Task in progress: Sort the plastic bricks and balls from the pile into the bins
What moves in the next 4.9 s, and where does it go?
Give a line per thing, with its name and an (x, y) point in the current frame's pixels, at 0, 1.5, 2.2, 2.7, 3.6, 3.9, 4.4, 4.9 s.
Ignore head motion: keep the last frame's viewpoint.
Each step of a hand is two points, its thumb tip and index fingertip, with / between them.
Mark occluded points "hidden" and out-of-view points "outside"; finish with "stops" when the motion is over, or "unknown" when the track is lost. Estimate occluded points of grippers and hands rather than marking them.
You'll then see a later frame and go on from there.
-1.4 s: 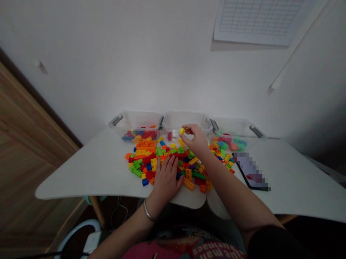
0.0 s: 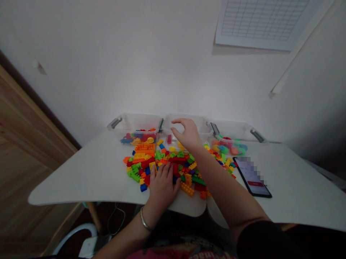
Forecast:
long amber brick: hidden hidden (187, 156) (190, 159) (193, 157) (196, 156) (209, 121) (198, 142)
right hand: (172, 128)/(171, 124) (198, 163)/(196, 163) (199, 160)/(198, 161) (194, 161)/(195, 162) (197, 162)/(198, 164) (199, 160)/(200, 160) (209, 125)/(210, 125) (205, 127)/(204, 128)

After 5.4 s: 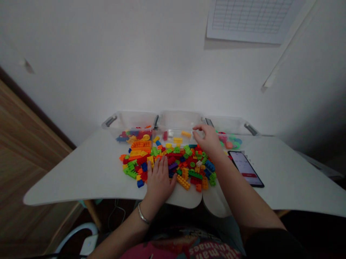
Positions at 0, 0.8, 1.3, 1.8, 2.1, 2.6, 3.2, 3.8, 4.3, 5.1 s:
purple brick: (173, 166) (173, 166) (175, 167) (180, 162) (196, 142) (196, 123) (193, 139) stops
orange brick: hidden hidden hidden hidden hidden hidden hidden (208, 150) (208, 150) (204, 143)
right hand: (194, 133)/(192, 131) (179, 166)/(176, 165) (178, 164)/(177, 165) (185, 159)/(183, 160) (199, 142)/(197, 142) (201, 124)/(201, 124) (201, 123)/(200, 124) (207, 144)/(205, 140) (206, 150)/(206, 148) (206, 148)/(207, 147)

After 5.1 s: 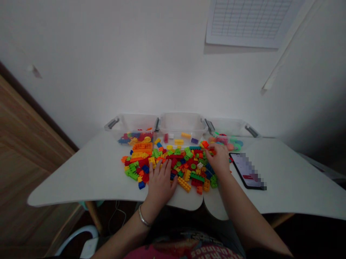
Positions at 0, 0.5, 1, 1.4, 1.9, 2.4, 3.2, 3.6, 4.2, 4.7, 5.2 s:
orange brick: (205, 145) (203, 125) (192, 123) (182, 137) stops
lime green brick: hidden hidden hidden hidden hidden (194, 154) (194, 154) (193, 154) (205, 129) (194, 127) (190, 142)
right hand: (206, 149)/(208, 148) (203, 129)/(205, 125) (192, 126)/(193, 122) (194, 126)/(193, 124) (195, 145)/(194, 142) (192, 157)/(191, 154) (194, 156)/(193, 150) (194, 158)/(190, 152) (206, 133)/(207, 127) (196, 130)/(196, 125) (193, 137)/(192, 134)

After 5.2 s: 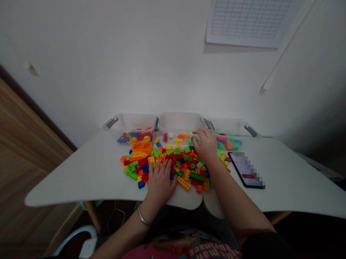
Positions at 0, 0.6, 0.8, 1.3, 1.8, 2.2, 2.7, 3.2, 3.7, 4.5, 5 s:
lime green brick: (187, 150) (187, 150) (187, 150) (192, 152) (204, 130) (196, 118) (190, 128) (186, 141) stops
red brick: hidden hidden hidden hidden hidden hidden hidden hidden hidden (172, 163) (172, 138)
right hand: (193, 137)/(192, 133) (189, 152)/(186, 147) (190, 152)/(188, 148) (190, 154)/(188, 150) (203, 134)/(205, 129) (196, 120)/(198, 116) (191, 126)/(192, 125) (201, 137)/(200, 132) (206, 162)/(204, 158) (209, 161)/(206, 160) (209, 162)/(206, 160)

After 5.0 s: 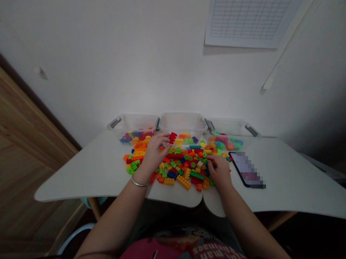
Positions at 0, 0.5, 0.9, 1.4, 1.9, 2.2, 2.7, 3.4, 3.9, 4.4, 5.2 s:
red brick: (172, 137) (168, 122) (170, 123) (173, 137) stops
small dark red piece: hidden hidden hidden hidden hidden hidden (178, 160) (142, 128) (138, 129) hidden hidden
left hand: (170, 144)/(170, 143) (166, 128)/(167, 127) (167, 130)/(168, 128) (168, 135)/(170, 128) (169, 152)/(174, 151) (179, 160)/(183, 159) (180, 163)/(181, 161) (150, 128)/(149, 124) (139, 127)/(142, 126) (141, 128)/(143, 128) (170, 152)/(175, 152)

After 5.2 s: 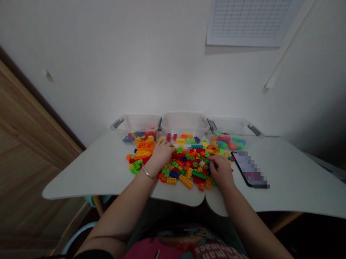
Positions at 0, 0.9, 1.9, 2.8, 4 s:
round yellow piece: hidden (171, 146) (159, 126) (148, 128) (148, 134)
left hand: (172, 152)/(177, 152) (167, 146)/(171, 145) (156, 132)/(158, 130) (143, 128)/(145, 130) (175, 150)/(174, 147)

